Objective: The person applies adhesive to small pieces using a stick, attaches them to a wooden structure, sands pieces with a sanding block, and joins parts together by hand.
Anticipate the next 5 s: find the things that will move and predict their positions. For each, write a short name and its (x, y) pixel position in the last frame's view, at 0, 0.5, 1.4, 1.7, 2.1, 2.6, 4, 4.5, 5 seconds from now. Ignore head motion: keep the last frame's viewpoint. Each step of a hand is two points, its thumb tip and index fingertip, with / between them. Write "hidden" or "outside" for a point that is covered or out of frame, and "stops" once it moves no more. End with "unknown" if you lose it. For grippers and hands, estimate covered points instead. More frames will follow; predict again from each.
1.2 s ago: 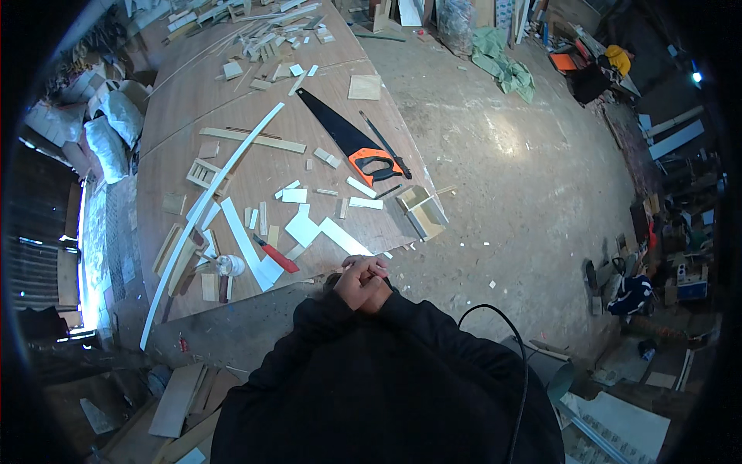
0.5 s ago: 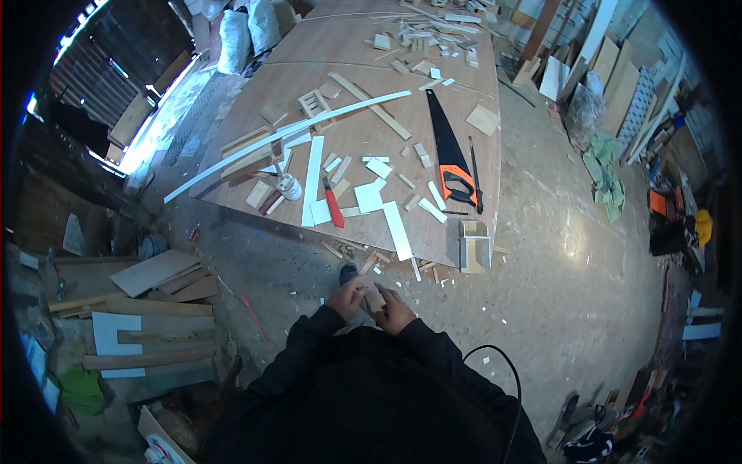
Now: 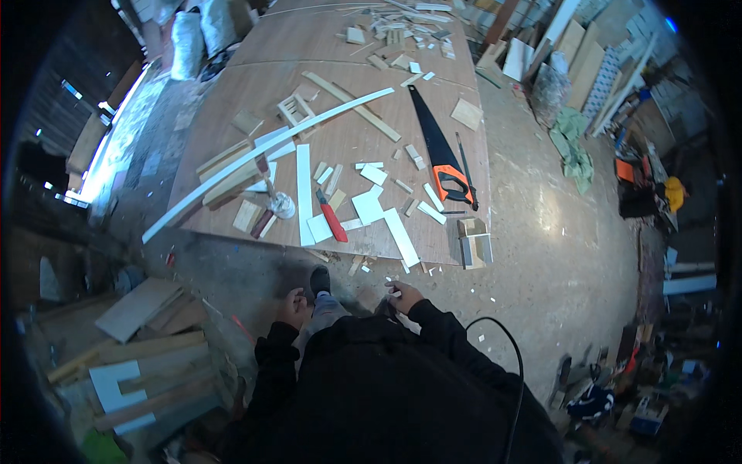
white square panel: (368, 208) (365, 206) (337, 210) (311, 213) (313, 219) (329, 224) (326, 235) (368, 194) (330, 183)
short white rectangular strip: (401, 237) (401, 237) (401, 237) (401, 237) (395, 227) (393, 220) (445, 181) stops
small white-faced wooden piece: (387, 302) hidden hidden (350, 224) (404, 251) hidden (425, 195) (393, 182) (364, 174)
left hand: (304, 302)/(300, 291) (259, 285)/(258, 276) (313, 236)/(323, 227) (310, 216)/(319, 213) (309, 220)/(313, 212) (323, 221)/(325, 213) (320, 235)/(319, 224) (368, 203)/(365, 195) (354, 193)/(350, 176)
right hand: (389, 300)/(387, 284) (370, 218)/(378, 208) (335, 235)/(364, 216) (362, 231)/(383, 217) (399, 257)/(412, 240) (393, 250)/(401, 235) (425, 205)/(428, 201) (401, 203)/(407, 193) (380, 193)/(390, 178)

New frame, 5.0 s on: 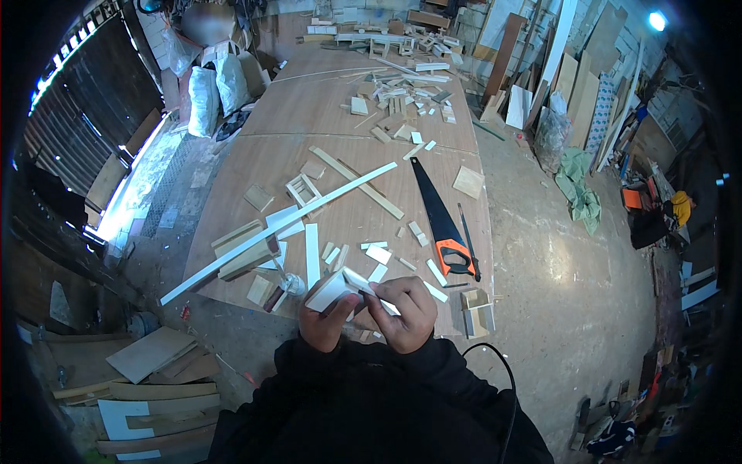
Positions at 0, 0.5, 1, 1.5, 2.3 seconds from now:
white square panel: (328, 291) (304, 297) (313, 322) (320, 355) (305, 358)
small white-faced wooden piece: (358, 282) (335, 290) (336, 327) (343, 366) (334, 366)
left hand: (350, 297)/(348, 279) (335, 298)/(325, 282) (327, 335)/(320, 309) (324, 377)/(324, 348) (320, 381)/(323, 352)
right hand: (373, 297)/(380, 286) (354, 305)/(357, 296) (354, 332)/(362, 330) (362, 363)/(360, 365) (350, 364)/(353, 366)

